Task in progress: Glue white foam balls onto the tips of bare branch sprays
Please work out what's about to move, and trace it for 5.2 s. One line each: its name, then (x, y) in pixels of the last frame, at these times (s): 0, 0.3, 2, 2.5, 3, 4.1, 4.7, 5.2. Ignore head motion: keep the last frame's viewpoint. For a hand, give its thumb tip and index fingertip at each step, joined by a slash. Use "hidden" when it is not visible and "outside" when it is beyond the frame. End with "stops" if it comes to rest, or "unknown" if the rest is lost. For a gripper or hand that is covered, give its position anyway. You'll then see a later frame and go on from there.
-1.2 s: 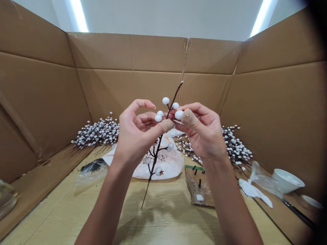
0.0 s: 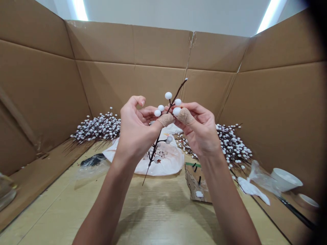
brown branch spray with white balls: (160, 134) (163, 133) (128, 163) (111, 177) (117, 180) (153, 167) (153, 167) (143, 171)
white foam ball: (177, 112) (180, 110) (143, 123) (135, 136) (141, 138) (174, 144) (174, 144) (167, 144)
white foam ball: hidden hidden hidden hidden hidden (197, 106) (192, 110) (187, 115)
left hand: (180, 117)/(147, 105) (183, 117)/(156, 102) (143, 103)/(116, 88) (138, 113)/(115, 91) (144, 117)/(122, 91) (190, 128)/(167, 96) (192, 127)/(166, 97) (190, 127)/(160, 102)
right hand: (179, 112)/(180, 107) (182, 110)/(181, 106) (142, 153)/(144, 157) unknown

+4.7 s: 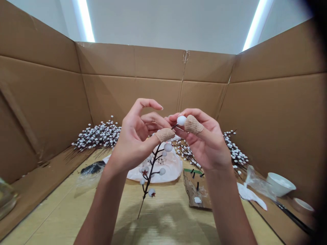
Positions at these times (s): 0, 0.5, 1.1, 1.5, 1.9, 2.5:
brown branch spray with white balls: (152, 165) (145, 169) (141, 167) (146, 166) (131, 143) (113, 140)
white foam ball: (168, 147) (163, 147) (161, 145) (160, 139) (133, 118) (107, 112)
white foam ball: (181, 120) (178, 124) (173, 124) (167, 115) (123, 94) (81, 89)
left hand: (182, 133)/(162, 111) (180, 134)/(157, 114) (175, 130)/(152, 114) (168, 123)/(146, 110) (129, 103)/(104, 101) (94, 98)/(69, 101)
right hand: (187, 120)/(184, 117) (180, 123)/(180, 120) (175, 124)/(175, 119) (193, 115)/(174, 111) (154, 173)/(147, 161) (130, 182)/(139, 184)

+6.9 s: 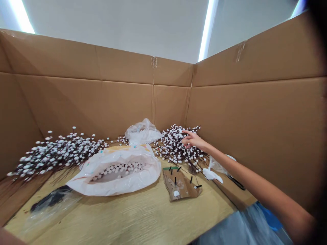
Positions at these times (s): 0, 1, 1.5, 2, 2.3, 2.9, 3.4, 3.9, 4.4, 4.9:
brown branch spray with white balls: hidden (177, 138) (191, 108) (199, 88) (176, 103) (156, 147) (143, 161) (146, 159) stops
right hand: (183, 143)/(180, 132) (178, 139)/(177, 137) (193, 102)/(196, 103) (212, 76)/(211, 79) (187, 75)/(183, 82) (159, 123)/(160, 120) outside (146, 212)/(143, 219) (148, 212)/(142, 219) (144, 210)/(142, 219)

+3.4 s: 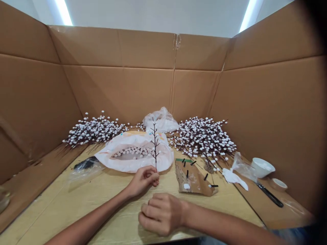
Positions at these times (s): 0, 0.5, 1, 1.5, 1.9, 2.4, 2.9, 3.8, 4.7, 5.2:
right hand: (144, 219)/(142, 218) (153, 193)/(150, 198) (155, 193)/(149, 197) (152, 191)/(149, 197) (151, 192)/(149, 197) (151, 192)/(148, 197) (150, 192)/(149, 198) (150, 192)/(149, 197) (150, 192)/(146, 196) (147, 229)/(150, 231)

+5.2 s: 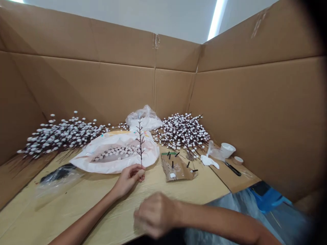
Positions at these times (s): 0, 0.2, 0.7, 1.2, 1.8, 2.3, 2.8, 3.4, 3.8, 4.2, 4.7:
brown branch spray with white balls: (141, 141) (141, 139) (141, 140) (143, 141) (144, 140) (136, 139) (144, 137) (144, 136) (144, 135) (144, 135) (146, 137)
small black glue applicator stick: (195, 170) (195, 170) (195, 170) (195, 171) (195, 156) (150, 134) (149, 148) (147, 149) (149, 148) (155, 144) (164, 133)
right hand: (137, 224)/(139, 226) outside (201, 167)/(197, 167) (199, 170)/(198, 171) (195, 154)/(197, 155) (156, 136)/(154, 135) (155, 147)/(153, 149) (154, 148)/(151, 150) (155, 146)/(153, 147) (161, 141)/(159, 142) (168, 133)/(167, 134)

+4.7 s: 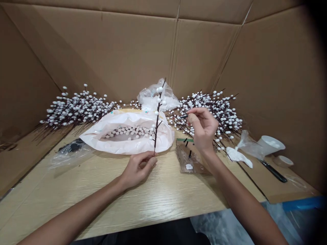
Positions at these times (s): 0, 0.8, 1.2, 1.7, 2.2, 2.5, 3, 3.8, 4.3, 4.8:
brown branch spray with white balls: (158, 117) (166, 118) (166, 118) (166, 118) (167, 118) (166, 118) (166, 117) (166, 117) (163, 118) (163, 118)
small black glue applicator stick: (186, 114) (181, 121) (180, 122) (179, 122) (181, 120) (181, 122) (180, 121) (179, 121) (183, 122) (199, 110)
right hand: (191, 115)/(188, 115) (188, 121)/(184, 120) (186, 122)/(182, 122) (185, 122)/(181, 122) (188, 120)/(185, 119) (188, 120)/(184, 120) (187, 121)/(183, 120) (185, 122)/(181, 122) (190, 121)/(186, 120) (204, 113)/(203, 109)

